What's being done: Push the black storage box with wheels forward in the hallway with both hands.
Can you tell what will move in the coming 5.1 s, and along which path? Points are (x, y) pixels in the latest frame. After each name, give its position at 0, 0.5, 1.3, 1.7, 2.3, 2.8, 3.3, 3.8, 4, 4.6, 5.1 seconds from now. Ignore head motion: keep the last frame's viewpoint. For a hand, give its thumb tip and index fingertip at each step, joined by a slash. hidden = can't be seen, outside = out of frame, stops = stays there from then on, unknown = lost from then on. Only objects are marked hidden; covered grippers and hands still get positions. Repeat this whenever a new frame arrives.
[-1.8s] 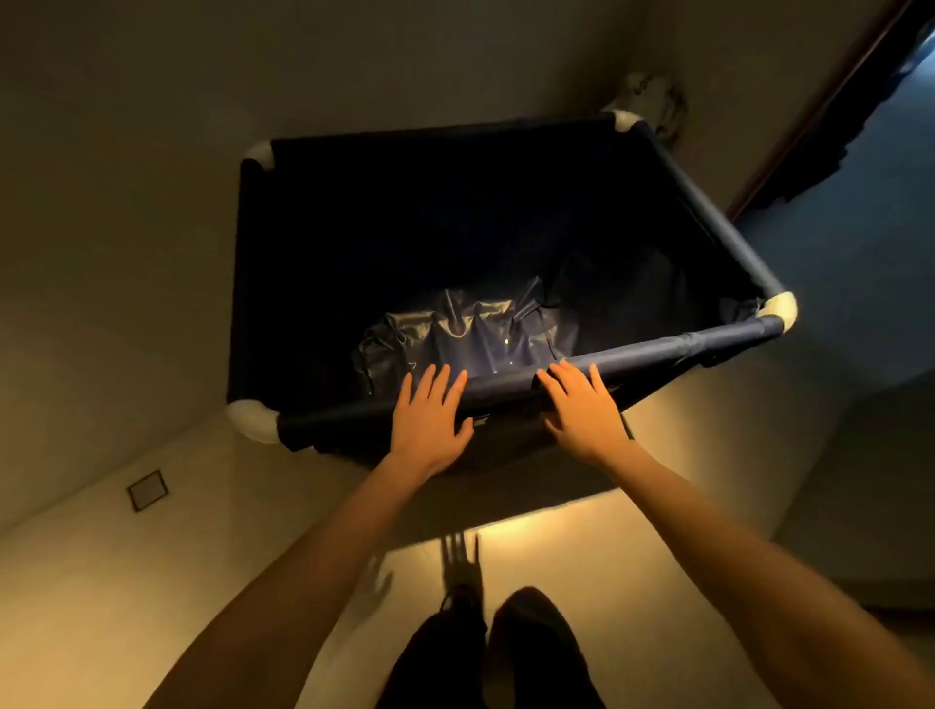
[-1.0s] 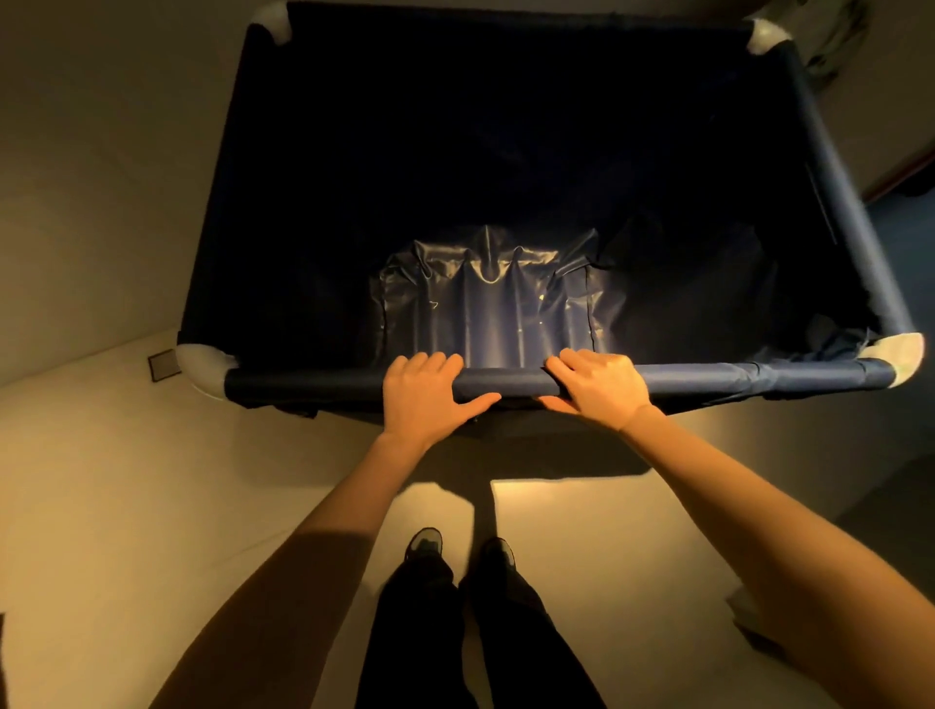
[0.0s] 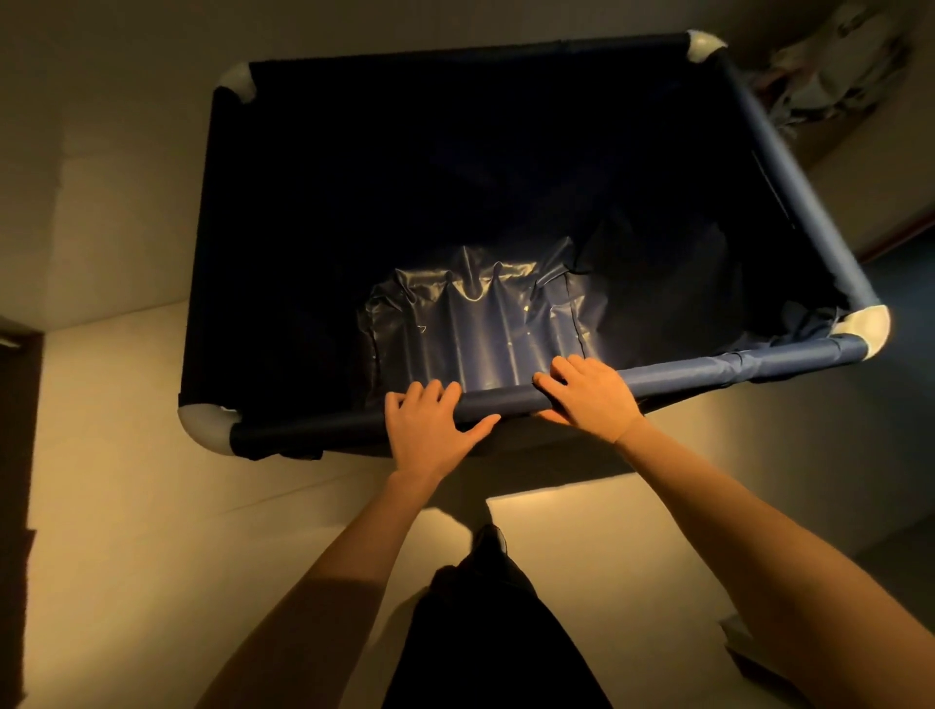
dark fabric wheeled storage cart: (500, 241) (451, 269) (540, 276) (578, 259) (604, 222) (665, 190) (607, 194) (628, 174) (659, 156) (716, 135) (630, 164)
left hand: (493, 412)/(450, 401) (454, 444)/(415, 426) (735, 384)/(690, 376) (790, 334)/(739, 321) (788, 230)/(735, 232) (770, 198)/(727, 205) (742, 201)/(708, 227) (731, 204)/(714, 226) (757, 192)/(741, 219) (806, 173)/(794, 202) (733, 188)/(718, 221)
right hand: (546, 417)/(545, 380) (505, 436)/(514, 402) (782, 336)/(764, 296) (807, 278)/(789, 245) (766, 203)/(738, 181) (763, 150)/(736, 136) (711, 188)/(682, 183) (721, 170)/(685, 175) (744, 162)/(706, 169) (787, 149)/(752, 158) (697, 176)/(679, 172)

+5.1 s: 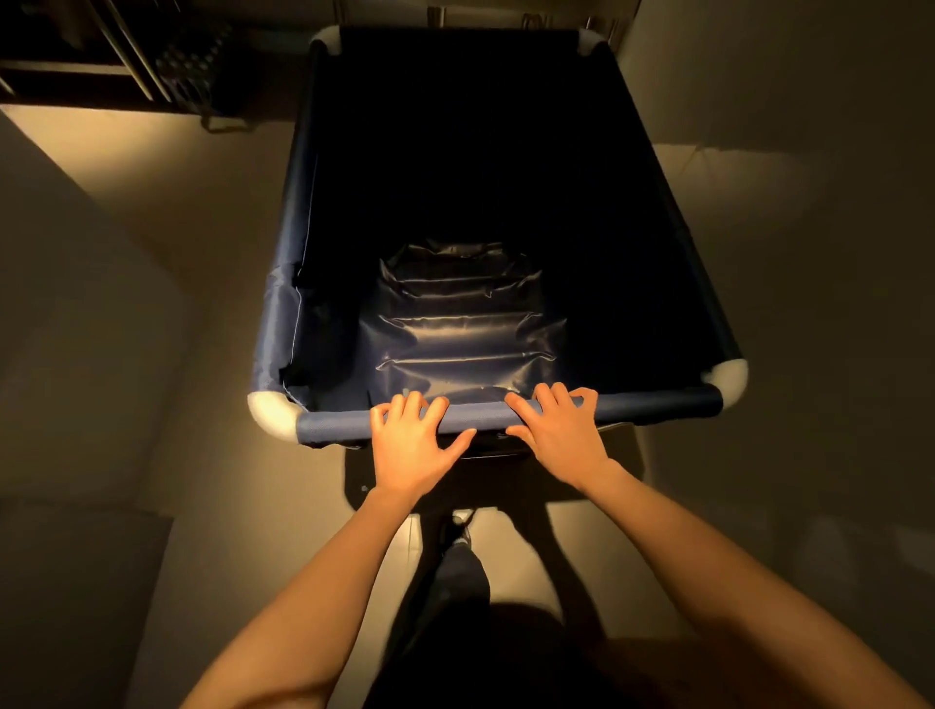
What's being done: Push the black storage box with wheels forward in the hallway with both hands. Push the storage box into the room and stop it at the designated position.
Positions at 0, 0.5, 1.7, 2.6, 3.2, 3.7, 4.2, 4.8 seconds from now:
dark fabric wheeled storage cart: (479, 234) (426, 157) (479, 211) (463, 106) (437, 56) (410, 22) (378, 19) (412, 46)
left hand: (467, 427)/(439, 407) (473, 314)/(447, 307) (530, 398)/(496, 392) (462, 261)/(436, 259) (453, 192)/(430, 198) (454, 149)/(430, 159) (464, 125)/(441, 140) (519, 149)/(498, 159)
right hand: (512, 429)/(519, 398) (516, 311)/(512, 286) (567, 391)/(561, 362) (498, 269)/(497, 248) (485, 202)/(485, 185) (478, 142)/(475, 135) (478, 122)/(476, 123) (530, 130)/(514, 132)

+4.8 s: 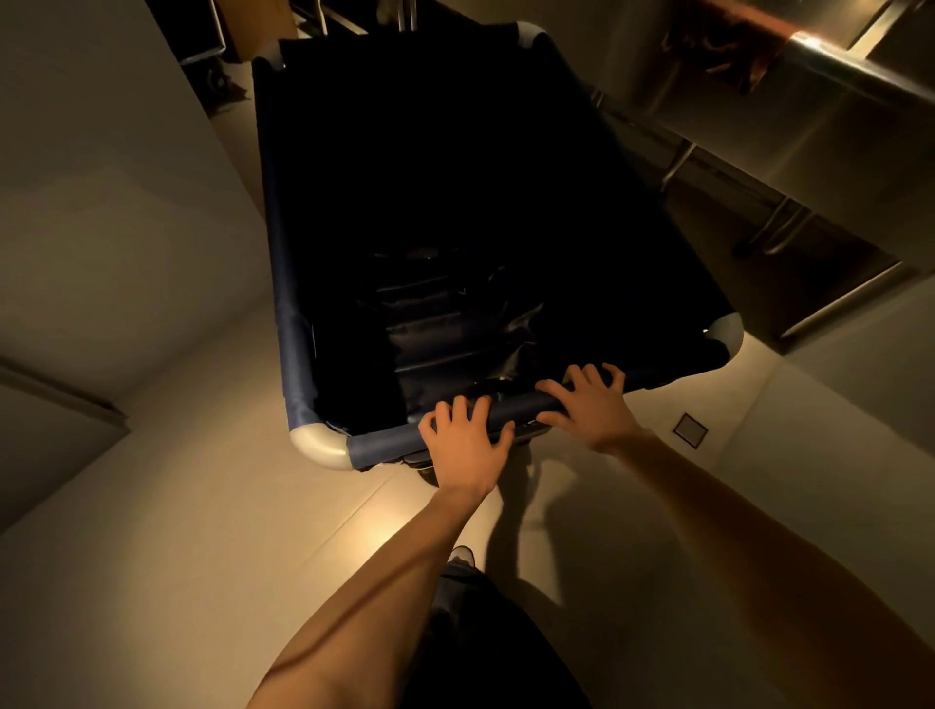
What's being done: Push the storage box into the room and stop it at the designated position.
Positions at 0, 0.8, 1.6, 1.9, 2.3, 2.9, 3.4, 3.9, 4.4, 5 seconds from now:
dark fabric wheeled storage cart: (460, 234) (500, 276) (486, 160) (474, 130) (454, 80) (424, 26) outside outside (416, 17) (474, 63)
left hand: (507, 422)/(483, 410) (523, 472)/(495, 450) (489, 319)/(457, 315) (479, 277)/(448, 277) (465, 215)/(438, 221) (447, 149)/(424, 159) (439, 106)/(416, 120) (449, 102)/(425, 117) (485, 131)/(461, 145) (543, 188)/(515, 196)
right hand: (540, 409)/(544, 382) (556, 464)/(563, 439) (516, 326)/(521, 306) (507, 292)/(512, 273) (490, 218)/(498, 220) (470, 148)/(476, 152) (458, 100)/(460, 106) (465, 104)/(459, 95) (501, 122)/(499, 127) (560, 173)/(552, 175)

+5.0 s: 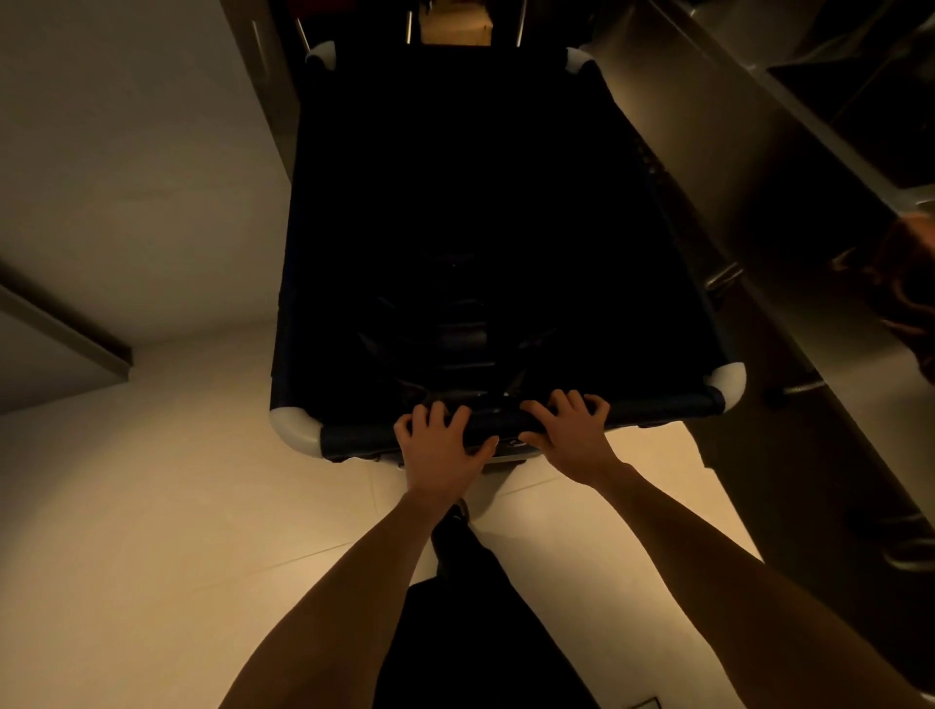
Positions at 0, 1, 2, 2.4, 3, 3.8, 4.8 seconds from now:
dark fabric wheeled storage cart: (479, 249) (493, 186) (483, 81) (462, 53) (442, 10) outside outside
left hand: (490, 437)/(461, 420) (474, 347)/(449, 338) (478, 219)/(452, 219) (474, 182)/(450, 180) (463, 123)/(440, 133) (444, 80)/(422, 92) (417, 42)/(398, 59)
right hand: (523, 428)/(530, 412) (505, 346)/(515, 338) (503, 215)/(509, 214) (496, 170)/(503, 173) (482, 119)/(486, 125) (460, 76)/(463, 84) (433, 50)/(435, 45)

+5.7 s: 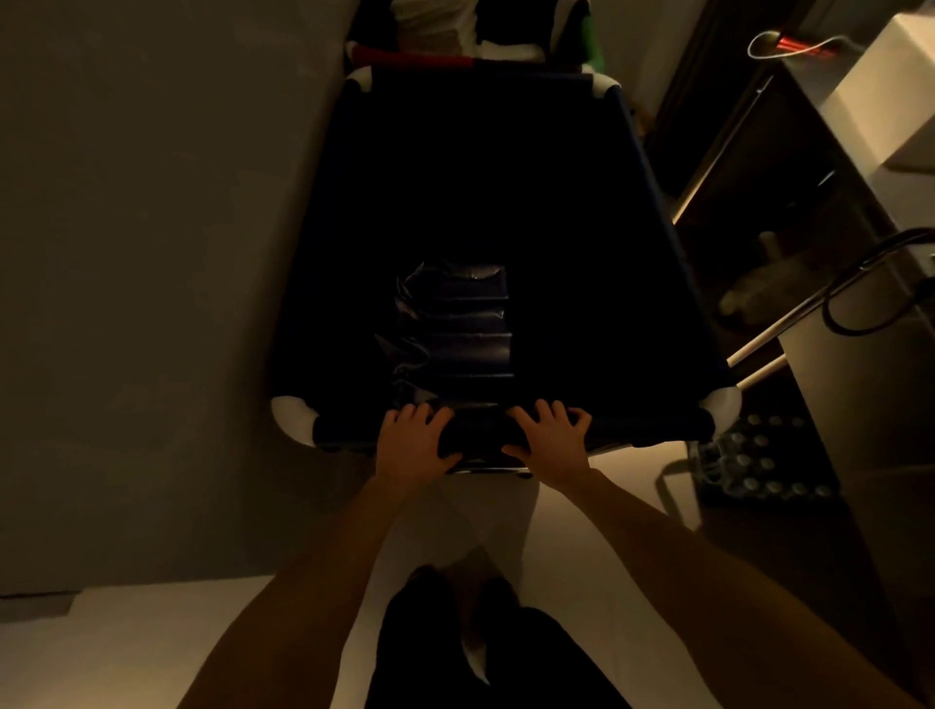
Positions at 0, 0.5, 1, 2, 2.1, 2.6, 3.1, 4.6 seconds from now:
dark fabric wheeled storage cart: (492, 266) (477, 270) (444, 281) (438, 280) (442, 279) (455, 274) (455, 267) (501, 278)
left hand: (457, 459)/(441, 428) (392, 442)/(412, 419) (347, 451)/(367, 428) (425, 452)/(422, 416) (424, 448)/(421, 413) (426, 432)/(421, 401) (426, 421)/(421, 392) (543, 448)/(531, 400)
right hand: (508, 455)/(518, 422) (507, 474)/(512, 436) (456, 490)/(466, 449) (464, 450)/(472, 420) (466, 447)/(469, 417) (555, 433)/(549, 401) (554, 423)/(550, 391) (637, 444)/(629, 406)

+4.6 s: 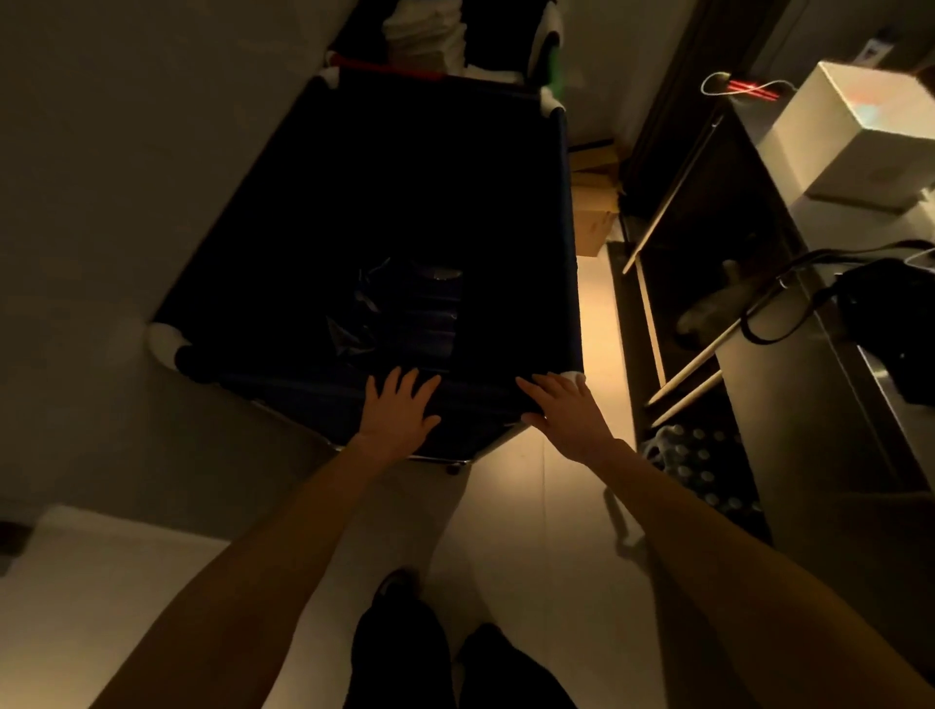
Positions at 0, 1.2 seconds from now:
left hand: (440, 412)/(435, 369) (447, 394)/(447, 362)
right hand: (527, 414)/(524, 380) (460, 390)/(475, 382)

